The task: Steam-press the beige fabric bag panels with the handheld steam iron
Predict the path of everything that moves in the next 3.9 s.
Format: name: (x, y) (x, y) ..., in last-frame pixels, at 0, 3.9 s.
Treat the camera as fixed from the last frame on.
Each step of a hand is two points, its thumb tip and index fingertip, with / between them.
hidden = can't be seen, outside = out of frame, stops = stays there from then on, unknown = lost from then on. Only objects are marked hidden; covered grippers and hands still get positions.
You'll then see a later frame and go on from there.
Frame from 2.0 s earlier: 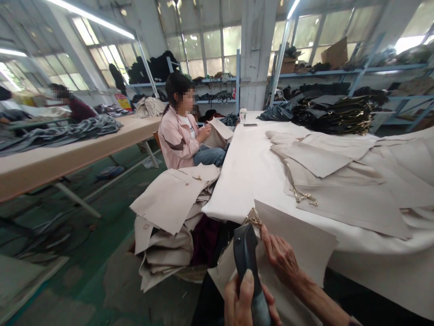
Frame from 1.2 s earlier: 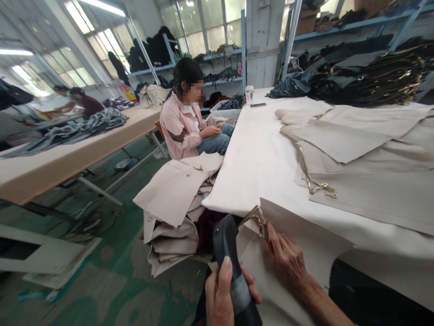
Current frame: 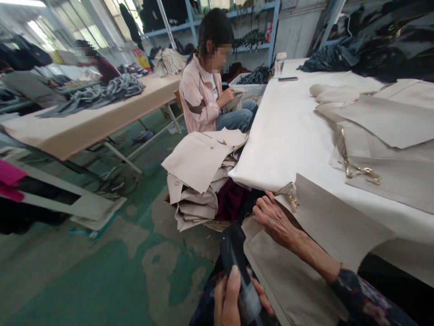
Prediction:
dark handheld steam iron with hose: (235, 256) (248, 243)
beige fabric panel piece with gold clasp: (309, 254) (298, 228)
left hand: (235, 262)/(253, 276) (251, 258)/(266, 267)
right hand: (259, 212)/(257, 216) (274, 230)/(270, 227)

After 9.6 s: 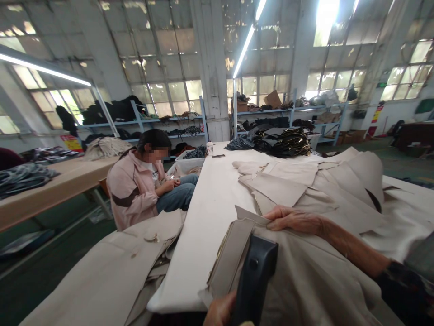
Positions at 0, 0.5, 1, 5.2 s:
beige fabric panel piece with gold clasp: (292, 272) (282, 287) (265, 289) (231, 244)
right hand: (269, 231)/(256, 232) (277, 223)/(272, 229) (265, 233)/(271, 240) (247, 298)/(234, 283)

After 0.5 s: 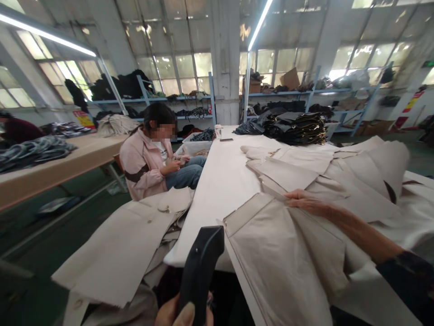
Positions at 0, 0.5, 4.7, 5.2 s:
beige fabric panel piece with gold clasp: (285, 258) (268, 259) (239, 219) (238, 222)
right hand: (286, 204)/(280, 210) (272, 212)/(278, 219) (251, 263)/(240, 250) (256, 270)/(244, 254)

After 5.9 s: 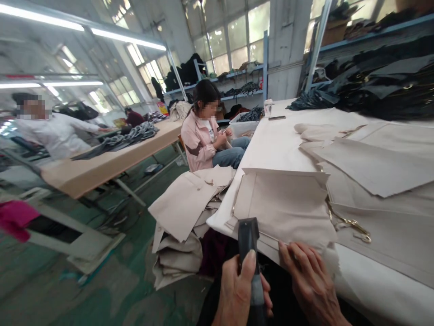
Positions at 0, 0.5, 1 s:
dark handheld steam iron with hose: (249, 248) (229, 245) (248, 242)
left hand: (255, 247)/(263, 275) (234, 246)/(246, 274) (250, 226)/(262, 262)

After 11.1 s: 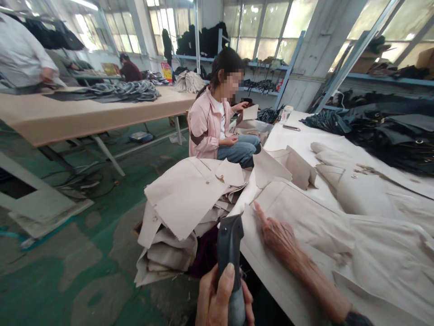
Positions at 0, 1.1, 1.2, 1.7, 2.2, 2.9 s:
dark handheld steam iron with hose: (229, 248) (206, 298) (202, 300) (249, 270) (248, 258) (247, 244)
left hand: (233, 260)/(240, 276) (212, 323)/outside (208, 322)/outside (256, 277)/(262, 298) unknown
right hand: (270, 227)/(258, 204) (264, 255)/(252, 238) (262, 258)/(252, 239) (260, 270)/(252, 250) (257, 264)/(252, 249) (257, 255)/(251, 252)

